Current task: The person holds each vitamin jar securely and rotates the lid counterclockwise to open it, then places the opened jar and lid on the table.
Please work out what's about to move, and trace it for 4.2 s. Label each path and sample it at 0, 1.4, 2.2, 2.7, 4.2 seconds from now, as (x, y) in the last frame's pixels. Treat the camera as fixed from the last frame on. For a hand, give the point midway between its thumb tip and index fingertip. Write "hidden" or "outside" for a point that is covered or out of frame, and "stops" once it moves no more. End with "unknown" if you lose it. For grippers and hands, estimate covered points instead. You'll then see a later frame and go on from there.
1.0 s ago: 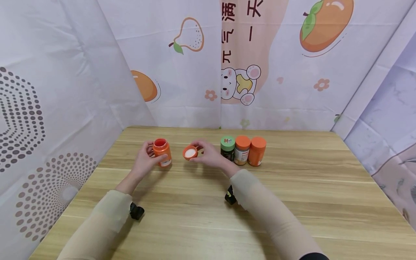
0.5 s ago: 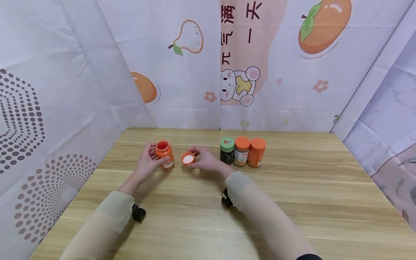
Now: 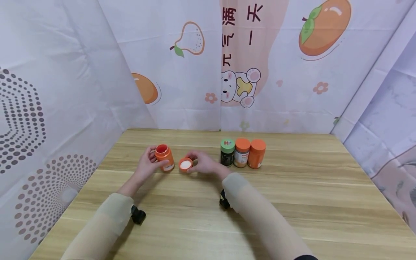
left hand: (161, 154) (161, 157) (156, 153) (158, 148) (193, 147)
right hand: (183, 166) (182, 170) (187, 160) (190, 157) (235, 148)

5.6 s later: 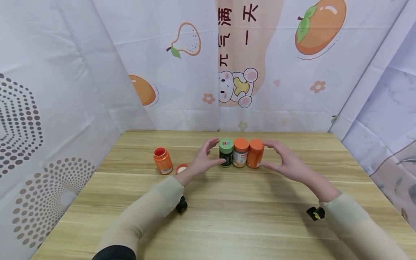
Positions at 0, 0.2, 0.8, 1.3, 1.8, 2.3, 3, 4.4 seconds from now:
green jar with black label: (226, 157) (226, 157) (225, 157) (226, 157) (224, 157) (215, 154) (210, 152) (207, 160)
green lid: (226, 144) (226, 144) (226, 144) (226, 144) (225, 144) (215, 142) (212, 140) (220, 151)
left hand: (220, 149) (221, 148) (223, 150) (226, 151) (225, 151) (215, 149) (212, 148) (213, 159)
right hand: (263, 155) (264, 155) (264, 155) (266, 154) (270, 151) (260, 143) (249, 139) (222, 151)

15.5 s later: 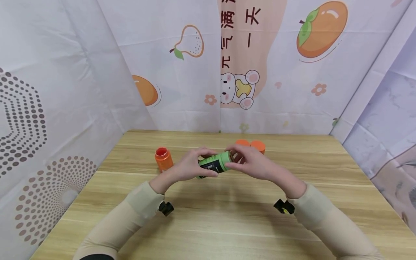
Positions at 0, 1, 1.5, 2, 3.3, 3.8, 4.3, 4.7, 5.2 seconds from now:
green jar with black label: (211, 165) (210, 164) (211, 166) (211, 165) (208, 164) (203, 160) (199, 152) (196, 150) (195, 149)
green lid: (225, 160) (224, 160) (225, 162) (226, 160) (231, 157) (227, 155) (223, 152) (218, 150) (215, 154)
left hand: (218, 166) (217, 166) (218, 167) (216, 167) (210, 165) (205, 160) (200, 151) (197, 148) (195, 148)
right hand: (224, 161) (223, 157) (224, 162) (224, 163) (228, 160) (223, 158) (218, 154) (214, 151) (212, 155)

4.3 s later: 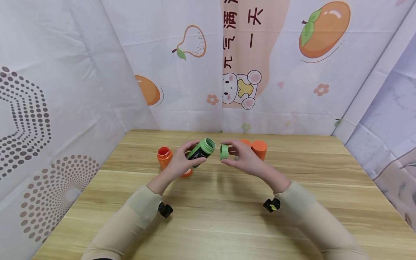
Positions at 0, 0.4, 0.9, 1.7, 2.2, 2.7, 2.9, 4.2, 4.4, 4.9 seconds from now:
green lid: (224, 152) (220, 150) (217, 153) (212, 161) (210, 166) (210, 168) stops
left hand: (202, 150) (199, 148) (197, 147) (197, 147) (197, 149) (197, 150) (197, 150) (195, 150) (195, 149) (192, 144)
right hand: (219, 154) (216, 151) (214, 154) (210, 161) (209, 167) stops

